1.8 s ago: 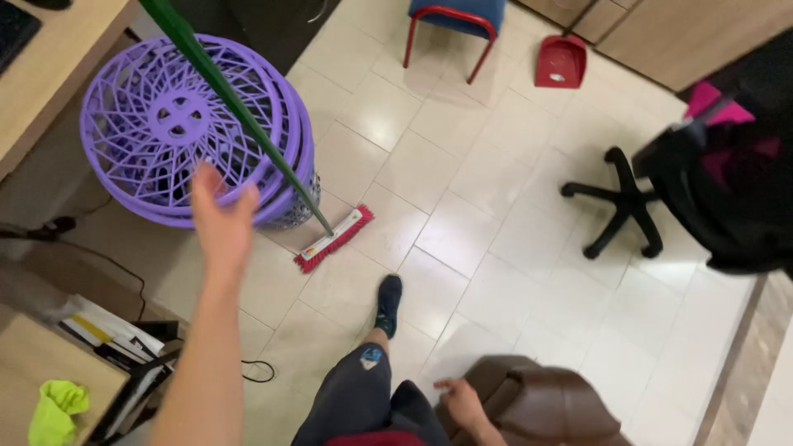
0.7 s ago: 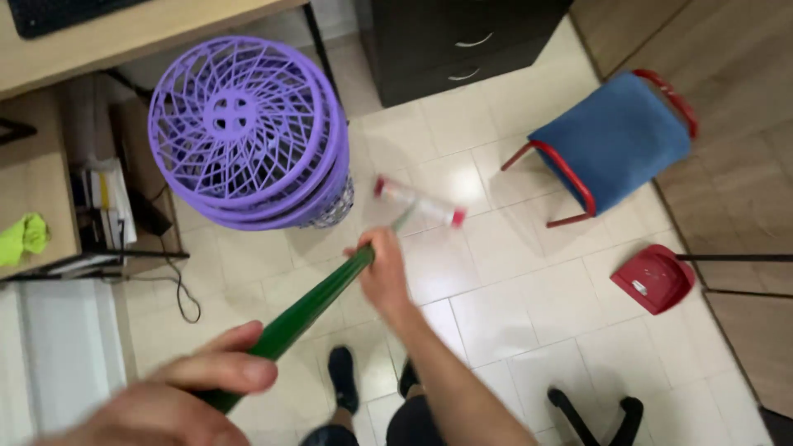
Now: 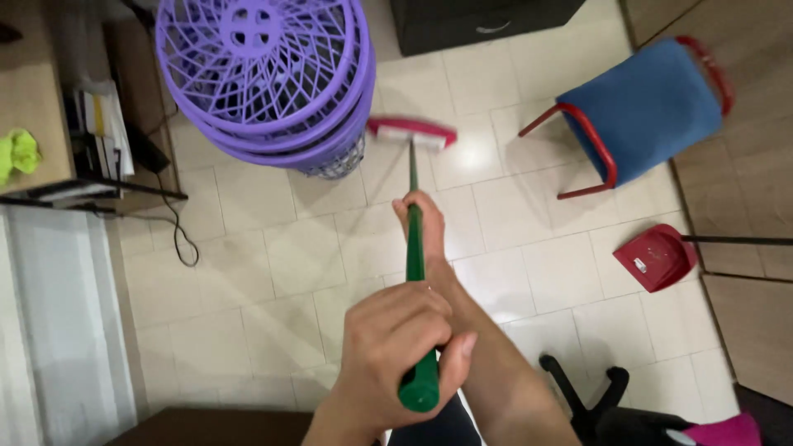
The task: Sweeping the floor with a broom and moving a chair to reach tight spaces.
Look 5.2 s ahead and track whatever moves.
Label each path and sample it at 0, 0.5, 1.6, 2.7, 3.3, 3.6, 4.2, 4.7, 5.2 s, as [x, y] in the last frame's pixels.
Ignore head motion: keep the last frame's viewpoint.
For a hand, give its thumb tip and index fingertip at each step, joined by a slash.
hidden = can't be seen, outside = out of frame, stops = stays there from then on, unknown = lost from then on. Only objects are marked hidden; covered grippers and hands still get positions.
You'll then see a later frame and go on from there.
broom with green handle and red bristles: [415, 229] [341, 400] outside outside [105, 368] [29, 200] outside outside outside
left hand: [466, 336]/[436, 344] outside outside outside outside outside outside outside outside
right hand: [395, 205]/[405, 208] [377, 294]/[374, 313] [401, 399]/[404, 380] outside [145, 310]/[148, 300] [91, 182]/[93, 173] outside outside [37, 14]/[45, 7]

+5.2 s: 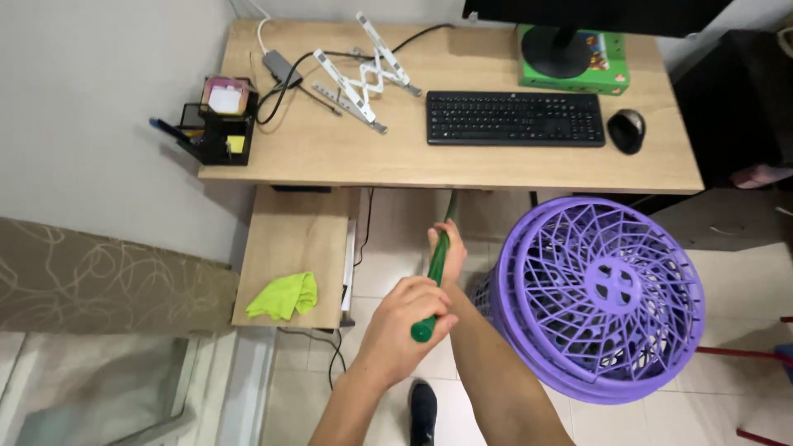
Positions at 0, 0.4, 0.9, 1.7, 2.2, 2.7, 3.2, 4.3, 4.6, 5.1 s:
broom with green handle and red bristles: [439, 254] [421, 252] [411, 325] outside outside [582, 425] [645, 324] [495, 322] stops
left hand: [454, 323]/[443, 317] [435, 309]/[424, 311] [422, 390]/[409, 392] outside outside outside outside outside [354, 444]/[354, 440] [363, 422]/[364, 424]
right hand: [432, 232]/[439, 227] [410, 231]/[416, 227] [399, 300]/[407, 295] [389, 375]/[395, 360] outside outside/[532, 443] [602, 326]/[603, 324] outside/[399, 434] [386, 443]/[385, 429] [388, 442]/[387, 432]

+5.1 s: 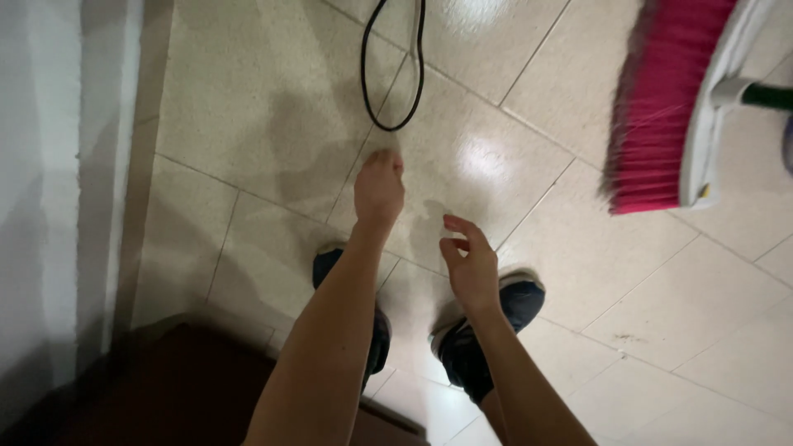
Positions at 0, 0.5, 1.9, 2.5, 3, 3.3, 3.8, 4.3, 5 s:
small red trinket: [449, 229] outside hidden hidden hidden hidden hidden hidden hidden
left hand: [398, 165]/[398, 168] [620, 432]/[638, 418] unknown
right hand: [445, 240]/[448, 217] outside unknown

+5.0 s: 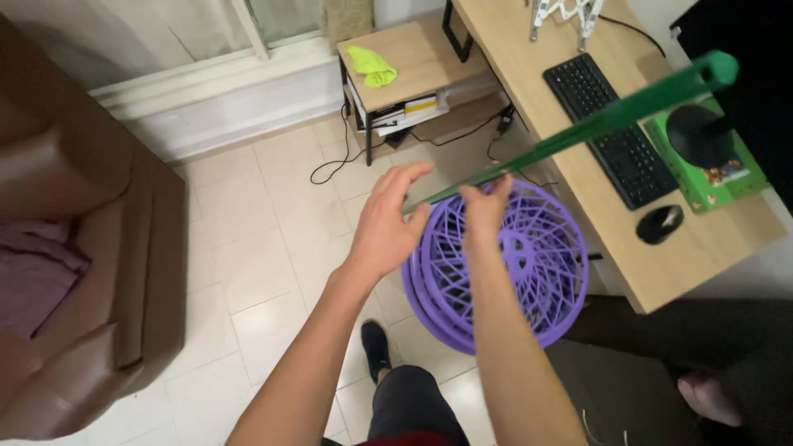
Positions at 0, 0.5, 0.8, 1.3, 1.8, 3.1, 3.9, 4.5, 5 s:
broom with green handle and red bristles: [502, 170] [232, 244] [194, 254] [259, 209] [275, 219] [177, 304] [140, 353] outside outside
left hand: [423, 213]/[427, 169] outside unknown
right hand: [459, 189]/[487, 162] [223, 238]/[234, 234] [100, 243]/[108, 232] [225, 194]/[223, 186] [265, 201]/[266, 202] [171, 287]/[173, 287] [97, 354]/[110, 346] outside outside

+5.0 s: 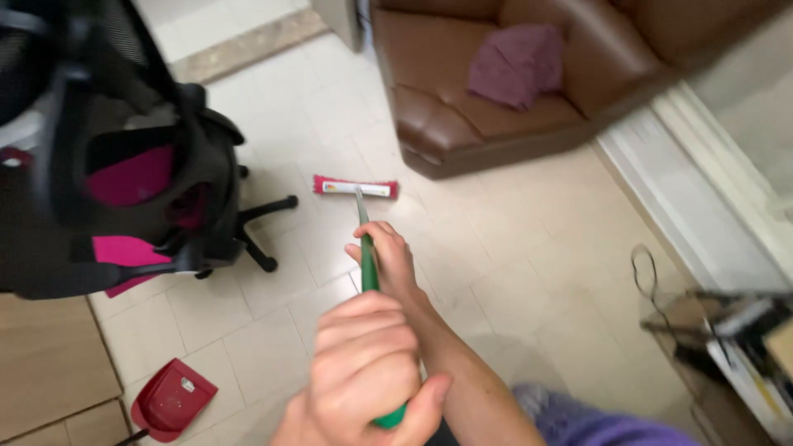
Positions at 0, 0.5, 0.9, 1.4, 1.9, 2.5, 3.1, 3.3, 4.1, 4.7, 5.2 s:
broom with green handle and red bristles: [368, 254] [294, 110] [298, 82] [307, 122] [427, 348] outside outside outside outside outside [747, 383]
purple lattice laundry basket: [601, 421] [601, 421] [601, 421] [601, 421] [601, 421] [601, 421] [601, 421] [601, 421] [601, 421] outside outside
left hand: [443, 370]/[383, 387] [320, 174]/[287, 180] [298, 93]/[279, 97] [282, 92]/[266, 113] [482, 420]/outside outside outside outside outside outside [765, 400]/[747, 391]
right hand: [347, 249]/[358, 236] [302, 128]/[309, 114] [307, 106]/[319, 96] [321, 144]/[322, 137] [405, 326]/[417, 314] [513, 397]/[529, 388] [418, 388]/[429, 388] [399, 384]/[417, 382] outside outside outside

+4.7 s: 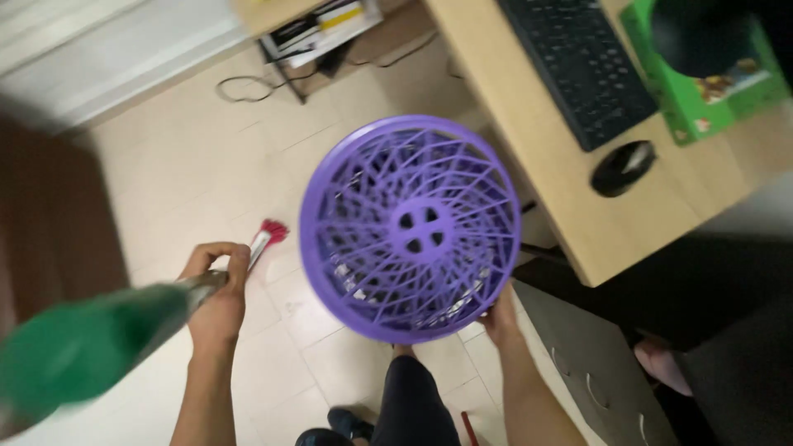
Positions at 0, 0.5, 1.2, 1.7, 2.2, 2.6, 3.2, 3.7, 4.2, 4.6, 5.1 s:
broom with green handle and red bristles: [204, 285] [105, 263] [16, 243] outside hidden hidden hidden hidden outside outside hidden
purple lattice laundry basket: [411, 229] [353, 203] [278, 166] [138, 124] [172, 217] hidden hidden hidden hidden hidden hidden
left hand: [240, 248]/[235, 253] [143, 227]/[140, 240] [57, 223]/[57, 229] outside unknown
right hand: [517, 278]/[487, 275] [452, 240]/[449, 231] [383, 228]/[381, 222] [255, 210]/[256, 206] [165, 392]/[162, 396] unknown

